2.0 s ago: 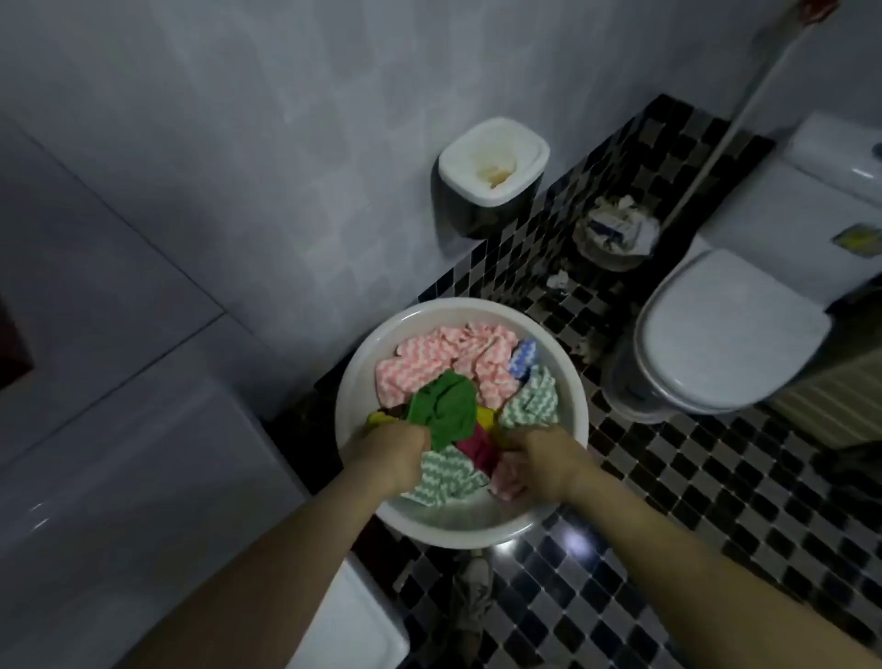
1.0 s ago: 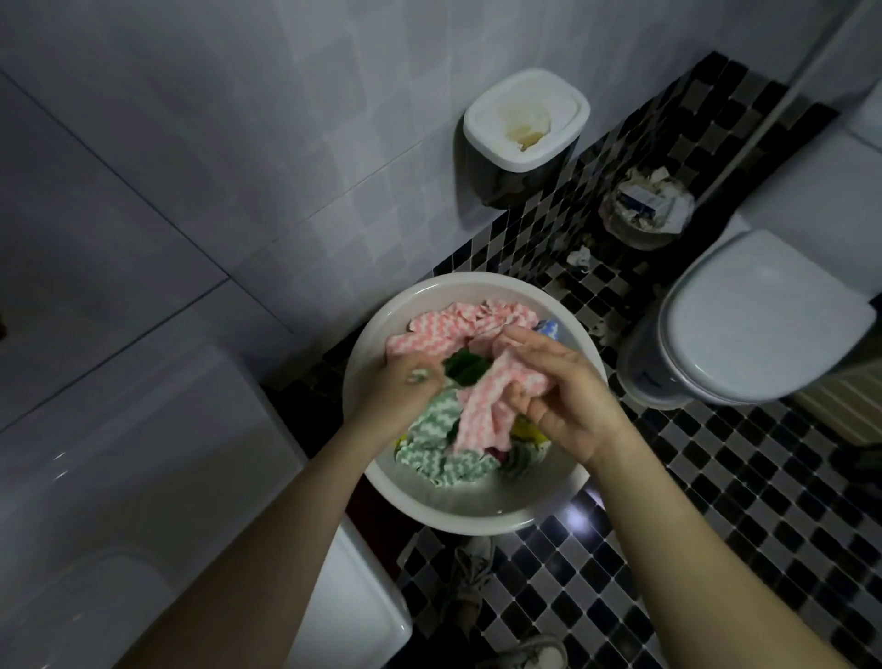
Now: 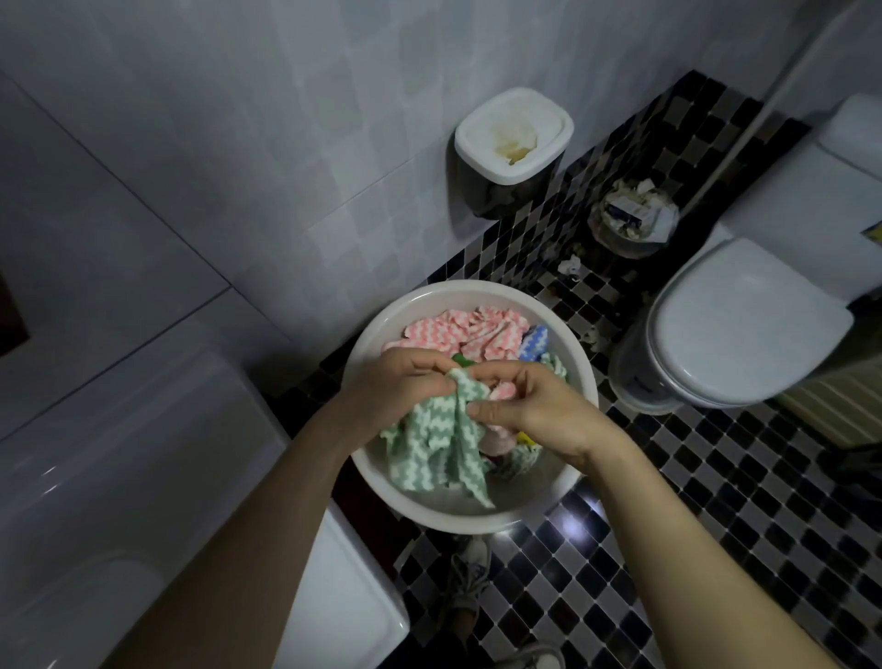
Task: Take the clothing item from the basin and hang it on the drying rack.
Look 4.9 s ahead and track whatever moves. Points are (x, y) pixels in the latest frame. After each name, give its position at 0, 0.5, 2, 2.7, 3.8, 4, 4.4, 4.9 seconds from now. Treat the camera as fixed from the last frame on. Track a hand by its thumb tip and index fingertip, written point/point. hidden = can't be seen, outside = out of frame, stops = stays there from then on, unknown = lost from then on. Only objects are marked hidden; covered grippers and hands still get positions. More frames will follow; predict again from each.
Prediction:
pink and white zigzag cloth: (500, 425) (549, 460) (514, 458) (697, 560) outside outside hidden hidden
green and white zigzag cloth: (444, 435) (454, 413) (459, 435) (608, 478) outside outside outside hidden
left hand: (459, 387)/(469, 389) (442, 390)/(433, 398) (471, 391)/(476, 385) (645, 399)/(658, 410) outside outside outside unknown
right hand: (465, 413)/(452, 381) (485, 409)/(474, 362) (510, 378)/(494, 388) (736, 478)/(690, 383) unknown

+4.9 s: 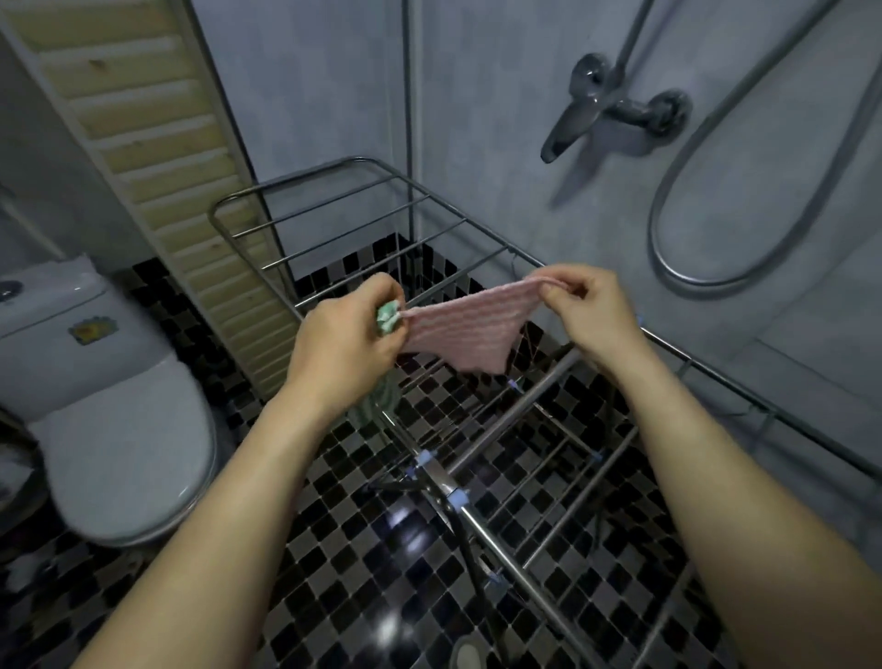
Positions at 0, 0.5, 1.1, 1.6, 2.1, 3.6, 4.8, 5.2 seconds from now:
pink and white zigzag cloth: (471, 326) (523, 436) (511, 431) (513, 425) (513, 422) (655, 495) stops
green and white zigzag cloth: (375, 401) (435, 556) (422, 524) (402, 520) (419, 519) (489, 460) (659, 488) (705, 433)
green and white zigzag cloth: hidden hidden hidden hidden hidden (408, 555) (492, 541) (557, 463)
left hand: (412, 324)/(407, 315) (495, 503)/(504, 492) (469, 458)/(451, 457) (450, 453)/(442, 450) (467, 451)/(446, 452) (471, 451)/(468, 466) (597, 472)/(594, 467) (612, 374)/(619, 373)
right hand: (539, 286)/(523, 276) (563, 417)/(547, 421) (528, 398)/(531, 395) (544, 396)/(548, 396) (539, 391)/(539, 387) (536, 442)/(501, 442) (747, 451)/(722, 451) (835, 406)/(816, 403)

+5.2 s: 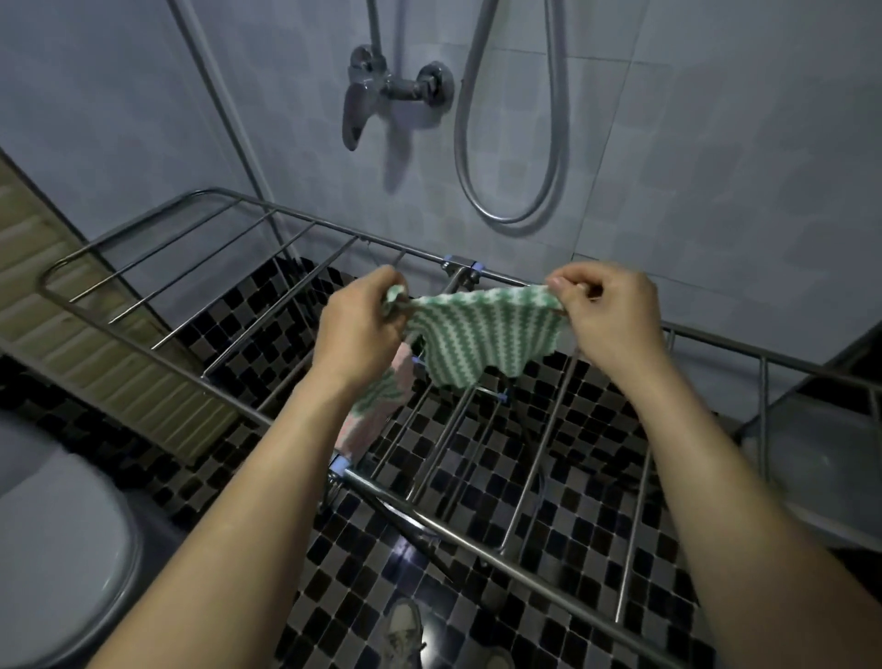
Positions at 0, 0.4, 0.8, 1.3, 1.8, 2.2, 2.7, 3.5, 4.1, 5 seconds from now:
green and white zigzag cloth: (485, 331) (439, 444) (454, 420) (448, 428) (450, 429) hidden hidden (461, 450) stops
green and white zigzag cloth: (378, 396) (353, 431) (335, 457) (336, 460) (338, 457) (365, 453) (411, 427) (541, 391) (556, 411) (546, 444)
left hand: (405, 308)/(401, 304) (371, 419)/(375, 412) (439, 471)/(423, 462) (432, 471)/(422, 454) (434, 465)/(418, 467) (347, 339)/(374, 353) (378, 335)/(404, 336) (462, 361)/(471, 362) (498, 377)/(478, 420) (536, 496)/(529, 480)
right hand: (557, 277)/(549, 281) (465, 464)/(462, 474) (453, 454)/(450, 453) (472, 384)/(472, 395) (468, 380)/(469, 378) (405, 385)/(378, 392) (437, 384)/(423, 385) (581, 390)/(585, 379) (585, 439)/(580, 458) (555, 397)/(571, 387)

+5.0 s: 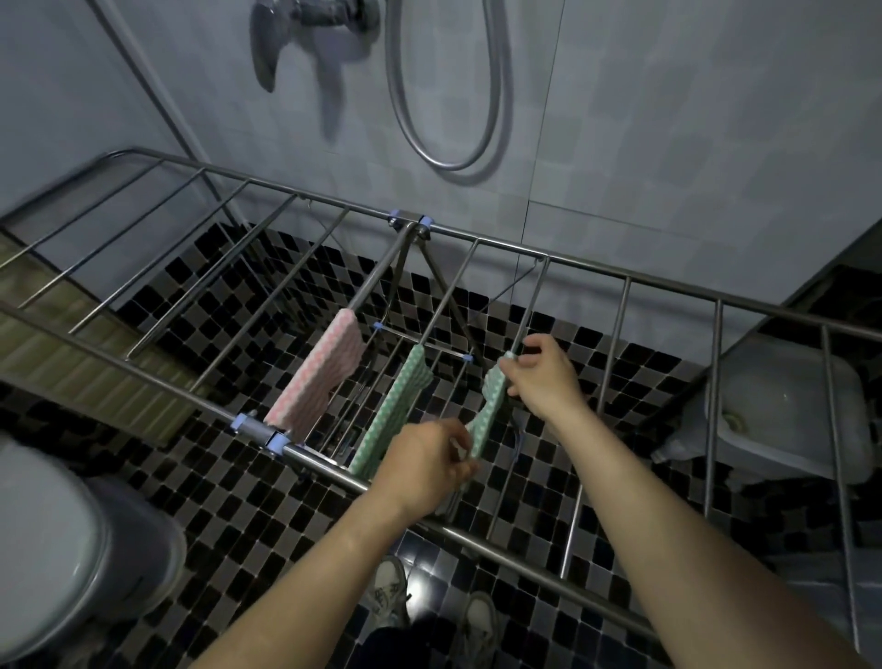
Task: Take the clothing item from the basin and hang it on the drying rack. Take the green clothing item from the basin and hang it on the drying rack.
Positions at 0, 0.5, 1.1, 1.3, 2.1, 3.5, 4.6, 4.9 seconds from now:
green and white zigzag cloth: (487, 407) (482, 422) (474, 445) (478, 450) (470, 474) hidden hidden hidden
left hand: (479, 460)/(473, 444) (475, 482)/(458, 470) (465, 499)/(454, 487) (464, 498)/(453, 490) (234, 596)/(260, 619) outside outside unknown
right hand: (500, 356)/(518, 344) (499, 372)/(507, 365) (488, 382)/(488, 370) (492, 383)/(488, 373) (299, 496)/(289, 501) outside outside outside

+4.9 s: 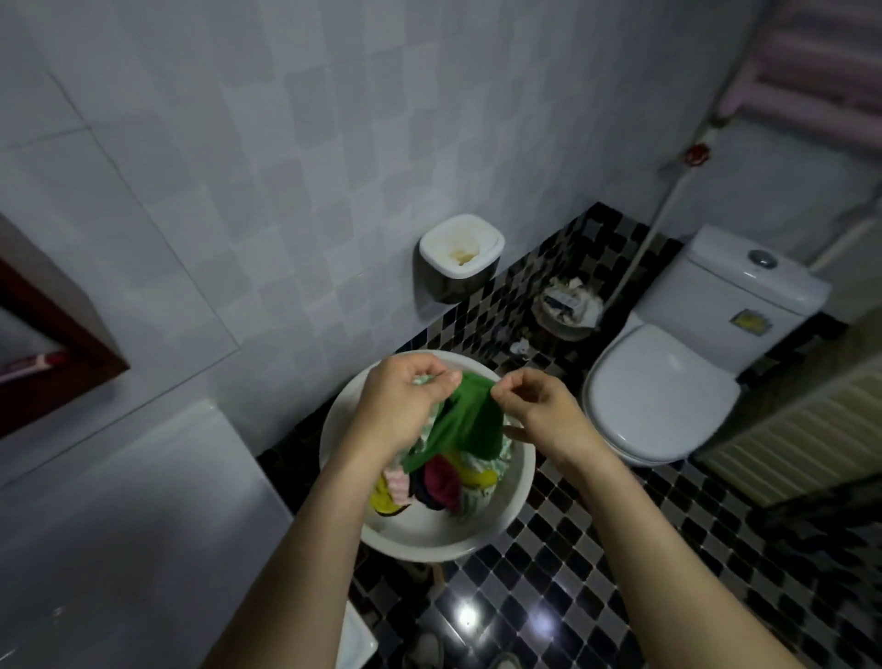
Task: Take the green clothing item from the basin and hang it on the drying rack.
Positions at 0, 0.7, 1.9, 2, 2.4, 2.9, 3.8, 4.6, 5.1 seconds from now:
solid green cloth: (462, 419) (515, 364) outside outside outside outside outside outside outside
green and white zigzag cloth: (420, 439) (487, 407) (832, 590) (842, 598) outside outside outside outside hidden
left hand: (456, 372)/(453, 384) (519, 304)/(520, 332) outside outside outside outside outside outside outside
right hand: (493, 390)/(494, 399) (502, 377)/(509, 349) outside outside outside outside unknown

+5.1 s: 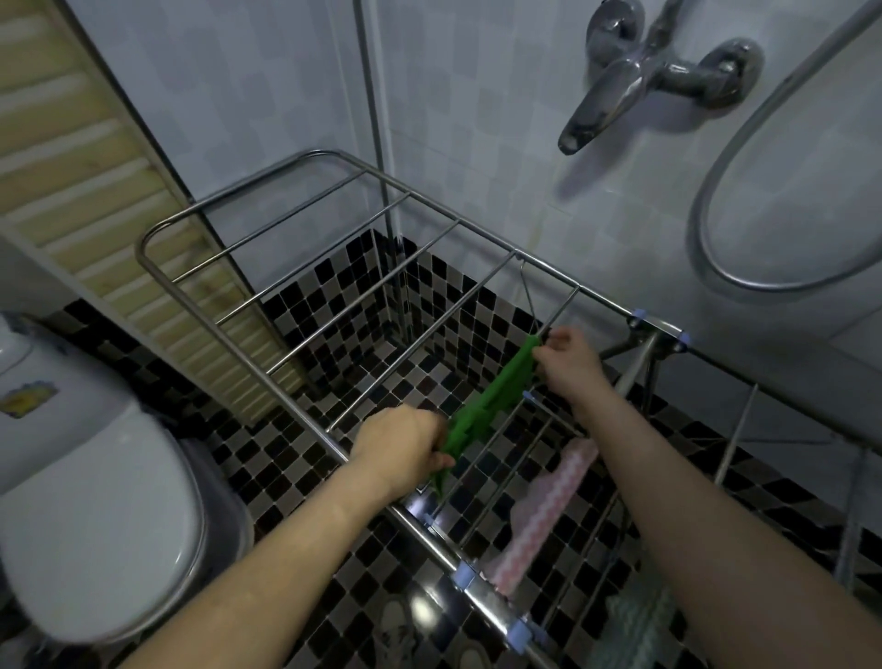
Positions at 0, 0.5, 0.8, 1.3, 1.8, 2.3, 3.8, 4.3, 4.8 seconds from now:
solid green cloth: (489, 404) (482, 429) (472, 415) (484, 412) (472, 422) (450, 456) stops
green and white zigzag cloth: hidden hidden hidden hidden hidden (380, 496) (345, 359) (383, 373) (385, 373)
left hand: (458, 457)/(441, 441) (427, 469)/(410, 472) (411, 486)/(396, 489) (429, 480)/(412, 474) (425, 480)/(404, 481) (332, 466)/(338, 383) (260, 312)/(259, 297) (364, 316)/(360, 291) (358, 402)/(356, 404)
right hand: (532, 351)/(538, 339) (517, 342)/(524, 347) (515, 339)/(520, 344) (533, 339)/(538, 339) (529, 342)/(530, 340) (449, 382)/(418, 379) (403, 313)/(383, 338) (464, 349)/(451, 359) (409, 334)/(426, 333)

